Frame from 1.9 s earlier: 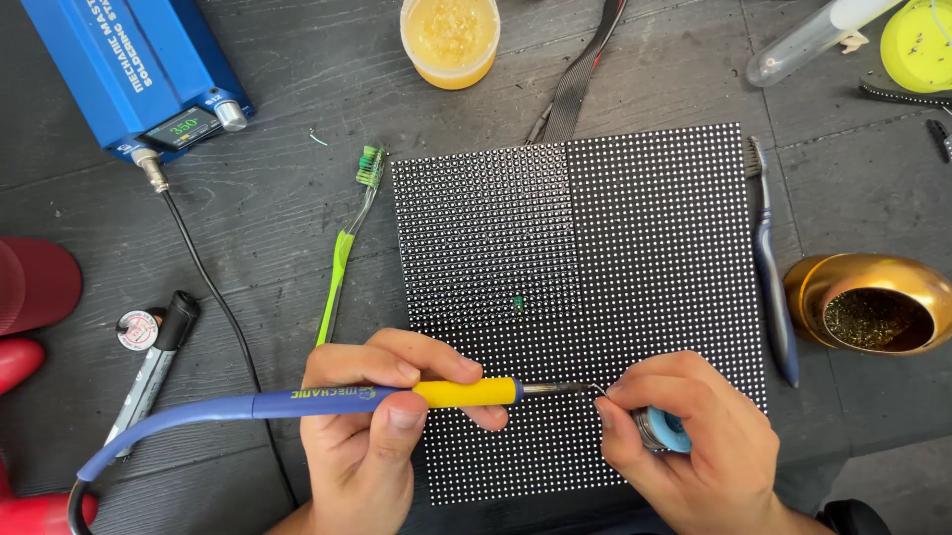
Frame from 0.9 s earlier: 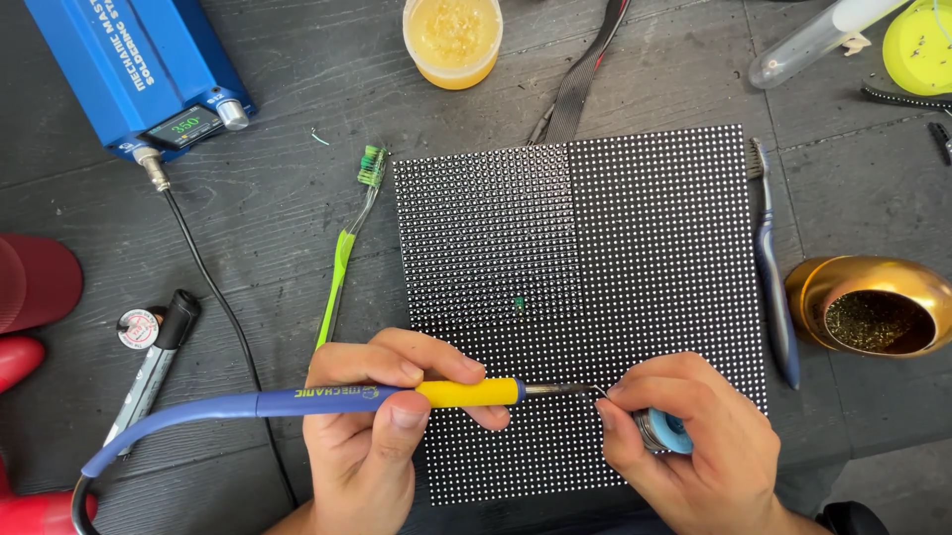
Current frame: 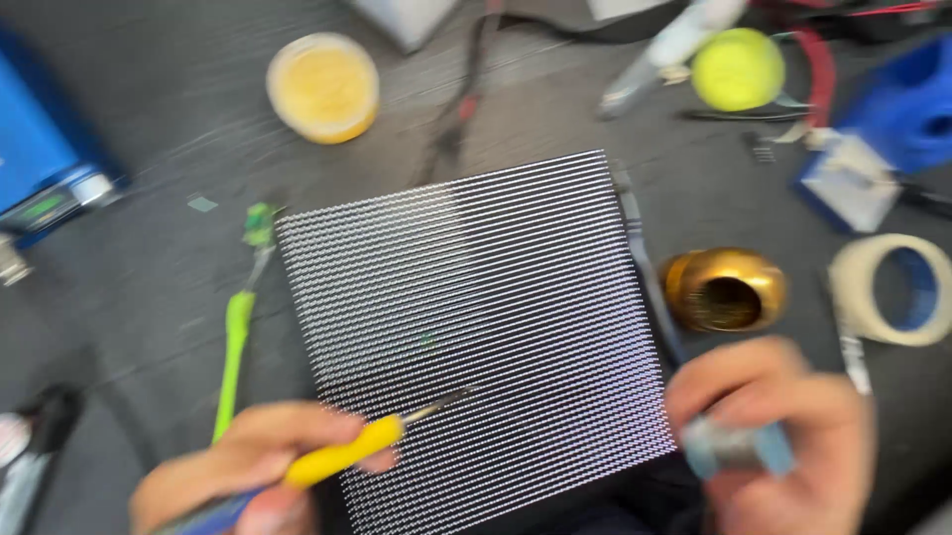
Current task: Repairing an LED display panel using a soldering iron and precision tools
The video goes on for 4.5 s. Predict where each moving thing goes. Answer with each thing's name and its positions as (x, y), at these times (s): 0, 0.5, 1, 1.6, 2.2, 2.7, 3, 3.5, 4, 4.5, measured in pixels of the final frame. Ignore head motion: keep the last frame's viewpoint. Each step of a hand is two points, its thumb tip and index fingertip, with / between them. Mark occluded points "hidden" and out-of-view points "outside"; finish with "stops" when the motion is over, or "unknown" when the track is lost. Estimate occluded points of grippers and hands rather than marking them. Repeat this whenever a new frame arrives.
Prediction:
blue and yellow soldering iron: (315, 467) (287, 430) (270, 407) outside (358, 475) (349, 457) (334, 446) (350, 436) stops
blue spool of solder wire: (738, 447) (794, 222) (775, 234) stops
metal tweezers: (851, 349) (885, 326) (904, 313) (927, 483) (495, 382) (440, 354) (420, 347) stops
right hand: (731, 479)/(744, 413) (804, 244)/(832, 186) (890, 348)/(911, 334) (770, 370)/(768, 324) (507, 354)/(484, 323) (441, 359)/(413, 347) (427, 352)/(415, 350) (426, 353)/(410, 354) stops

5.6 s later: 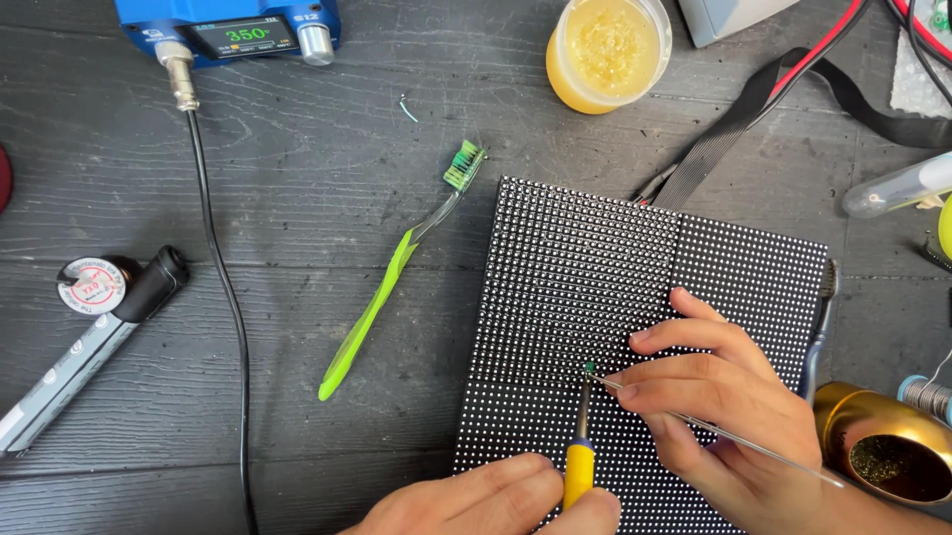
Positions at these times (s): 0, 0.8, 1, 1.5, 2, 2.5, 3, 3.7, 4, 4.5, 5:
blue and yellow soldering iron: (579, 483) (579, 482) (578, 484) (580, 487) (581, 486) (581, 486) (580, 487) (579, 488) (580, 490) (577, 502) (582, 495)
left hand: (577, 505)/(593, 502) (573, 506)/(594, 500) (576, 507)/(598, 498) (581, 501)/(593, 502) (574, 506)/(593, 504) (570, 501)/(594, 503) (568, 500)/(593, 505) (572, 507)/(593, 512) (559, 499)/(589, 514) (569, 523)/(602, 511) (569, 531)/(608, 516)

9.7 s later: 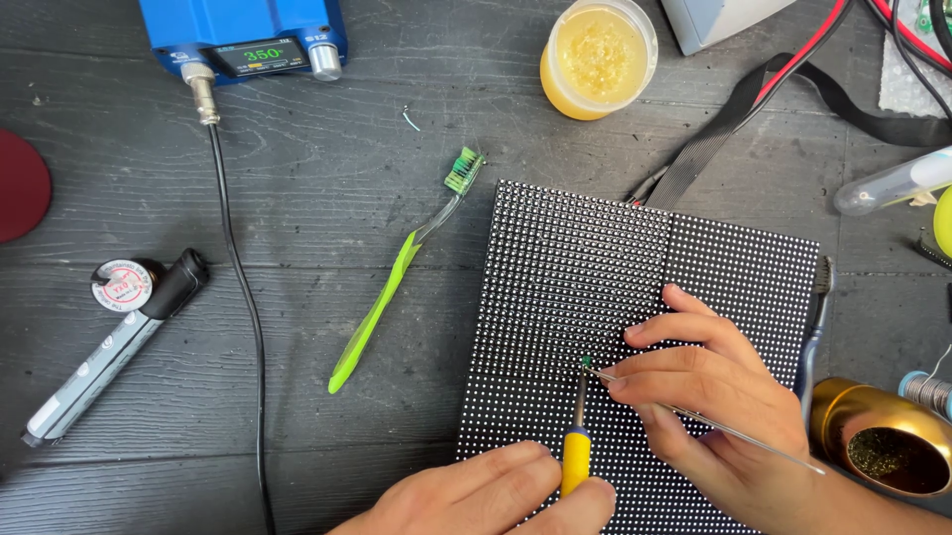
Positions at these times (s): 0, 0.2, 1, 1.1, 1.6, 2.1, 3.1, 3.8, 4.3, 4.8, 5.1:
left hand: (560, 507)/(599, 493) (558, 507)/(602, 492) (560, 501)/(595, 493) (561, 498)/(594, 493) (560, 500)/(597, 493) (563, 502)/(594, 493) (568, 501)/(595, 493) (562, 503)/(596, 499) (566, 504)/(594, 501) (566, 504)/(594, 501) (582, 506)/(596, 495)

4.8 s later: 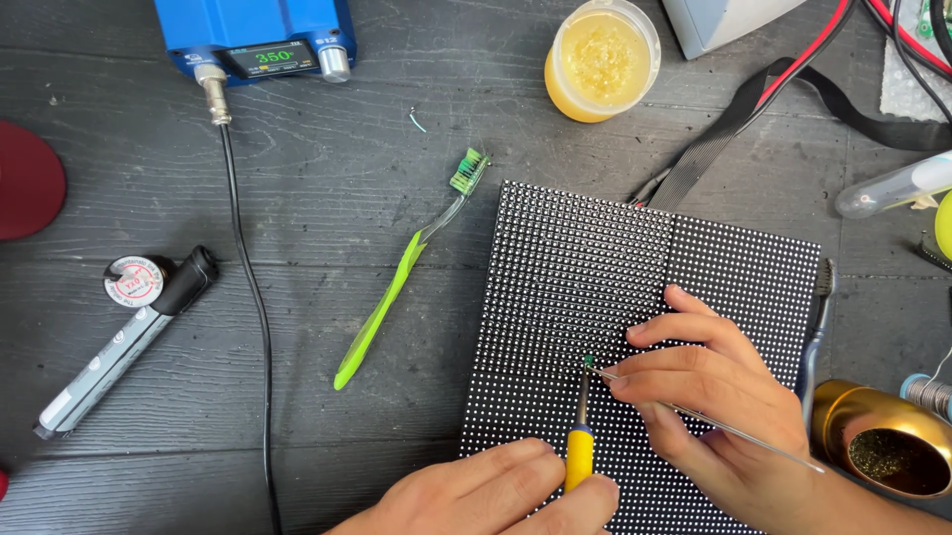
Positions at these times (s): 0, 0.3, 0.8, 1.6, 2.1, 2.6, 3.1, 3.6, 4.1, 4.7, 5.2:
blue and yellow soldering iron: (579, 468) (578, 468) (578, 469) (578, 470) (581, 470) (580, 471) (579, 472) (577, 471) (575, 475) (571, 515) outside
metal tweezers: (708, 421) (708, 420) (707, 420) (708, 421) (708, 421) (710, 421) (709, 420) (709, 421) (709, 419) (858, 476) outside
left hand: (568, 496)/(595, 494) (583, 499)/(597, 489) (577, 493)/(598, 487) (572, 496)/(601, 491) (599, 511)/(605, 490) (604, 520)/(608, 493) (598, 513)/(606, 490) (603, 524)/(606, 492) (570, 510)/(602, 495) outside outside
right hand: (641, 398)/(617, 394) (642, 398)/(617, 393) (642, 397)/(617, 390) (640, 399)/(618, 392) (643, 395)/(616, 392) (643, 395)/(616, 392) (643, 395)/(616, 392) (644, 397)/(616, 393) (641, 396)/(617, 394) (782, 459)/(736, 437) outside

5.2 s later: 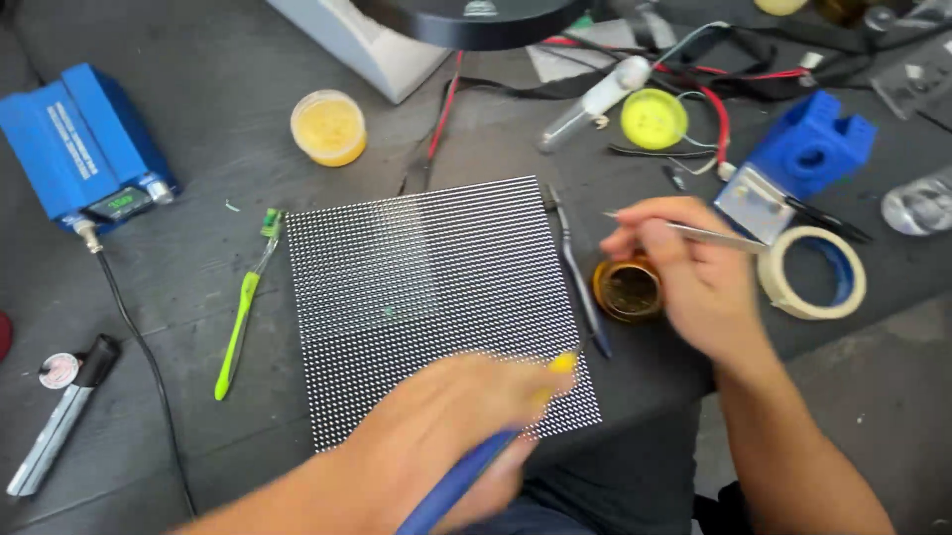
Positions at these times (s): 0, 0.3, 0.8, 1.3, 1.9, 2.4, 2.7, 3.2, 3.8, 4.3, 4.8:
blue and yellow soldering iron: (533, 404) (650, 334) (446, 488) (377, 454) outside outside outside outside outside outside outside
metal tweezers: (692, 232) (707, 241) (836, 492) (672, 480) outside outside outside outside (505, 406) (645, 409) (608, 372)
black square LED panel: (434, 309) (434, 309) (434, 309) (434, 332) (387, 333) (185, 277) (117, 246) (18, 220) (55, 221) (75, 252) (360, 290)
left hand: (519, 427)/(553, 391) (668, 343)/(685, 332) outside/(472, 529) (494, 530)/(427, 496) outside (252, 445)/(124, 485) (191, 440)/(118, 518) (132, 429)/(61, 477) (190, 437)/(59, 469) (185, 450)/(14, 513) outside
right hand: (649, 221)/(623, 216) (670, 231)/(638, 230) (787, 452)/(711, 422) (656, 469)/(626, 475) outside/(598, 534) outside outside outside (508, 422)/(508, 420) (646, 422)/(577, 403) (664, 359)/(564, 330)

